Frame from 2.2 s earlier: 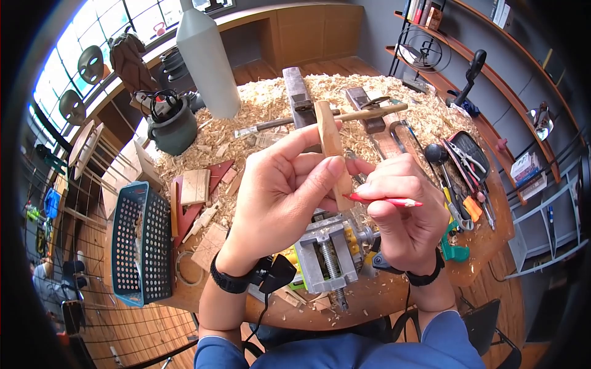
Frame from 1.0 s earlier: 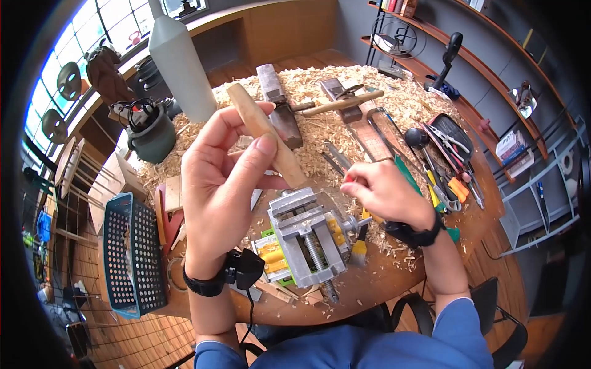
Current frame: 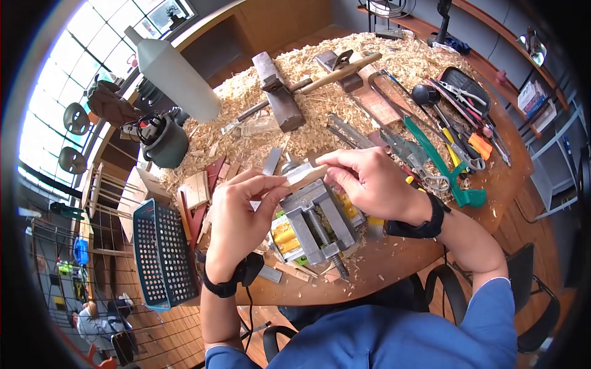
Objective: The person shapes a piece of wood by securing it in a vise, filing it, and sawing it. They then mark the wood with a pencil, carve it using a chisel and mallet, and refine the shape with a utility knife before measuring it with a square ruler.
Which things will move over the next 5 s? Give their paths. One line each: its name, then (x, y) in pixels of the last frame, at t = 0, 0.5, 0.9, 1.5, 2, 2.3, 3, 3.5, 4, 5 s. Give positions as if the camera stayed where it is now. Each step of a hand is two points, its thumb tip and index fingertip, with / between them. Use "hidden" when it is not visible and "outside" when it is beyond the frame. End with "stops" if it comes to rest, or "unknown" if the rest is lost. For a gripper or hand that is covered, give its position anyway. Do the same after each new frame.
metal vise crank handle: (343, 271) (343, 271) (338, 277) (341, 266) (344, 275) (346, 268) (327, 283) (326, 279) (330, 277) (338, 274)
left hand: (284, 190)/(283, 182) (280, 200)/(284, 188) (284, 195)/(288, 186) (290, 191)/(293, 180) (290, 191)/(292, 181) (290, 191)/(292, 180) (290, 190)/(295, 178) (309, 215)/(304, 170) (308, 215)/(301, 173) (306, 220)/(295, 181)
right hand: (331, 170)/(322, 161) (371, 268)/(373, 265) (350, 296)/(345, 288) (344, 292)/(350, 289) (346, 296)/(358, 296) (348, 290)/(359, 289) (339, 300)/(328, 288) (336, 298)/(329, 286) (327, 288)/(319, 275) (335, 284)/(331, 268)

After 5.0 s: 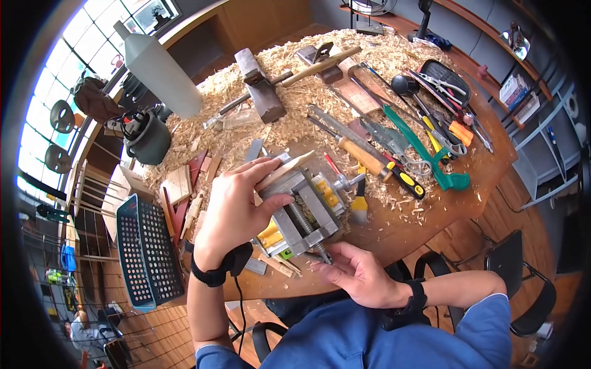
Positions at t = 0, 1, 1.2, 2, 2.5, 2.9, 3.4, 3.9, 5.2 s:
metal vise crank handle: (324, 258) (329, 277) (329, 268) (332, 255) (305, 267) stops
gray-handled hand saw: (399, 147) (399, 147) (399, 147) (399, 147) (399, 147) (398, 145) (401, 174) (360, 198) (334, 205)
left hand: (289, 203)/(276, 164) (287, 201)/(277, 164) (287, 203)/(275, 163) (288, 204)/(275, 163) (270, 154)/(262, 143) (258, 151)/(267, 127) (273, 185)/(297, 158) stops
right hand: (321, 268)/(317, 253) (327, 304)/(317, 275) (338, 287)/(325, 269) (335, 254)/(348, 225) (406, 157)/(411, 152) (414, 158)/(408, 141) (408, 204)/(399, 171) (350, 231)/(357, 214) (356, 252)/(353, 199)

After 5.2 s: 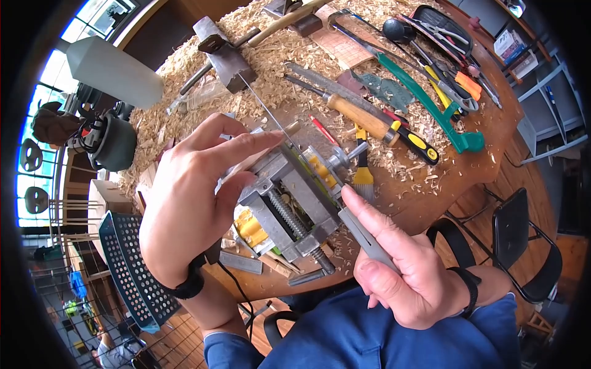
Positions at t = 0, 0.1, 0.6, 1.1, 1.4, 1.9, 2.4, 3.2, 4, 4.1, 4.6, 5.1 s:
gray-handled hand saw: (336, 205) (334, 205) (322, 202) (314, 190) (312, 189) (308, 181) (320, 197) (305, 189) (309, 174) (314, 176) (304, 168) (323, 183)
left hand: (246, 179)/(276, 135) (247, 179)/(275, 135) (245, 177)/(274, 136) (245, 178)/(274, 137) (244, 177)/(275, 136) (243, 177)/(276, 135) (242, 178)/(277, 135) (237, 176)/(263, 135) (237, 176)/(263, 131) (235, 174)/(262, 130) (237, 177)/(267, 133) (239, 172)/(270, 131)
right hand: (371, 263)/(362, 187) (371, 262)/(361, 188) (364, 256)/(354, 187) (358, 245)/(346, 176) (357, 243)/(346, 178) (357, 238)/(345, 176) (369, 255)/(358, 190) (363, 237)/(351, 177) (361, 231)/(347, 177) (364, 233)/(349, 179) (357, 226)/(346, 167) (372, 239)/(358, 181)

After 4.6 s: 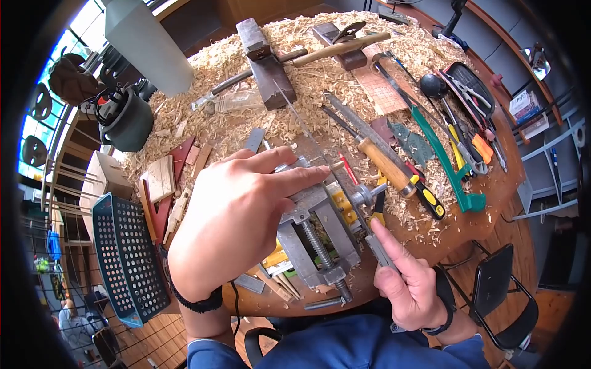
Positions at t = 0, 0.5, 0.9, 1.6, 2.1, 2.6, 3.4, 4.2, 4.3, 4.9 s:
gray-handled hand saw: (364, 225) (370, 238) (377, 252) (361, 226) (368, 228) (369, 233) (375, 257) (381, 246) (378, 249) (382, 259)
right hand: (380, 272)/(378, 219) (387, 283)/(385, 232) (390, 296)/(387, 253) (376, 270)/(373, 225) (383, 275)/(379, 226) (387, 287)/(387, 239) (387, 306)/(390, 262) (399, 294)/(398, 249) (395, 296)/(392, 251) (398, 309)/(398, 266)

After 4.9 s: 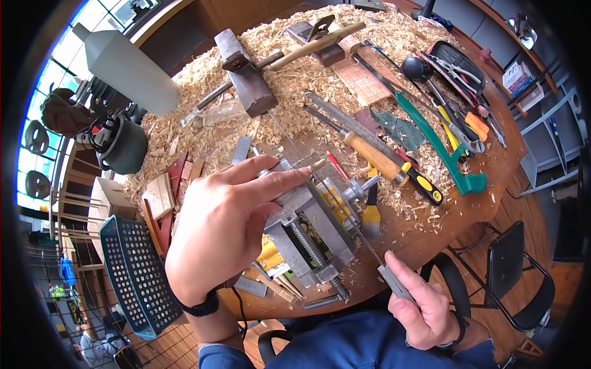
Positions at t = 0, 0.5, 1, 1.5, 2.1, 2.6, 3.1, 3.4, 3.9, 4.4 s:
gray-handled hand saw: (373, 254) (362, 232) (342, 211) (350, 229) (368, 247) (336, 200) (359, 232) (361, 233) (366, 241) (375, 253)
right hand: (394, 304)/(390, 259) (381, 277)/(374, 230) (361, 255)/(354, 208) (372, 278)/(366, 227) (388, 295)/(383, 249) (352, 240)/(346, 188) (377, 278)/(375, 229) (381, 290)/(376, 241) (384, 293)/(383, 246) (389, 304)/(392, 260)

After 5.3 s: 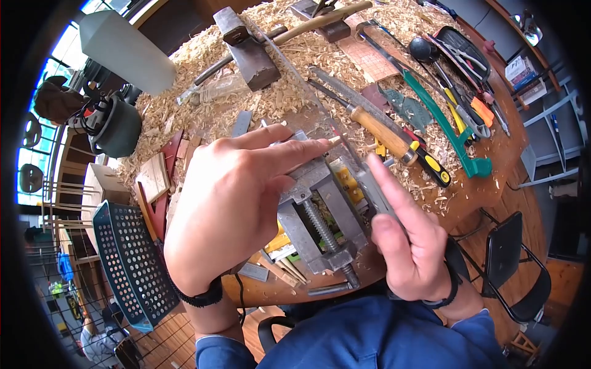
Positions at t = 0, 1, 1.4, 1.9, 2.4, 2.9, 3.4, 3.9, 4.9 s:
tapered light wood piece: (303, 163) (302, 165) (300, 166) (301, 166) (303, 168) (298, 163) (305, 162) (326, 158) (330, 171)
gray-handled hand saw: (356, 163) (380, 236) (356, 175) (360, 187) (393, 245) (387, 227) (342, 159) (371, 154) (411, 36)
left hand: (274, 181)/(323, 143) (279, 185)/(324, 146) (275, 184)/(324, 145) (276, 185)/(324, 148) (280, 186)/(325, 147) (276, 181)/(322, 140) (278, 185)/(324, 141) (288, 186)/(329, 143) (446, 288)/(459, 276)
right hand: (379, 222)/(375, 164) (399, 290)/(396, 241) (375, 225)/(371, 169) (380, 242)/(376, 185) (408, 299)/(409, 250) (405, 278)/(402, 229) (369, 204)/(363, 151) (392, 198)/(371, 143) (419, 76)/(405, 45)

